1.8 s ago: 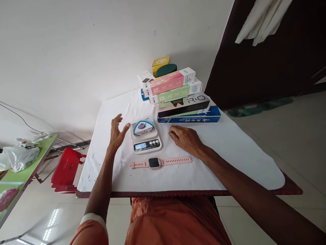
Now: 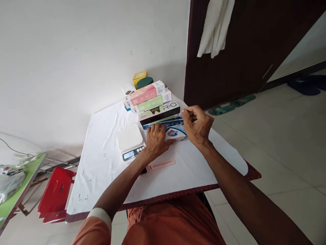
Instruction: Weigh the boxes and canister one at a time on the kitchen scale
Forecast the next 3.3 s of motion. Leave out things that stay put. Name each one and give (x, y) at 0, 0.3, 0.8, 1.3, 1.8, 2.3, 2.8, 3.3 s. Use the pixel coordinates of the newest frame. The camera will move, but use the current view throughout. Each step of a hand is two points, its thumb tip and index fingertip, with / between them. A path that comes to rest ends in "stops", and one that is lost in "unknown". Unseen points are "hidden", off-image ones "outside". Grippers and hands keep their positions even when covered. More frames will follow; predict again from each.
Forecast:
black and white R&O toothpaste box: (159, 112) (159, 112) (159, 112) (159, 112) (161, 112) (142, 123) (129, 139) (129, 139)
left hand: (175, 140)/(169, 129) (170, 141)/(165, 132) (121, 115)/(119, 112) (131, 108)/(127, 106) (155, 122)/(149, 115) (135, 133)/(129, 127) (124, 147)/(120, 139) (114, 145)/(109, 137)
right hand: (182, 109)/(182, 114) (170, 119)/(169, 123) (166, 123)/(167, 126) (167, 122)/(168, 126) (167, 121)/(167, 126) (166, 123)/(166, 127) stops

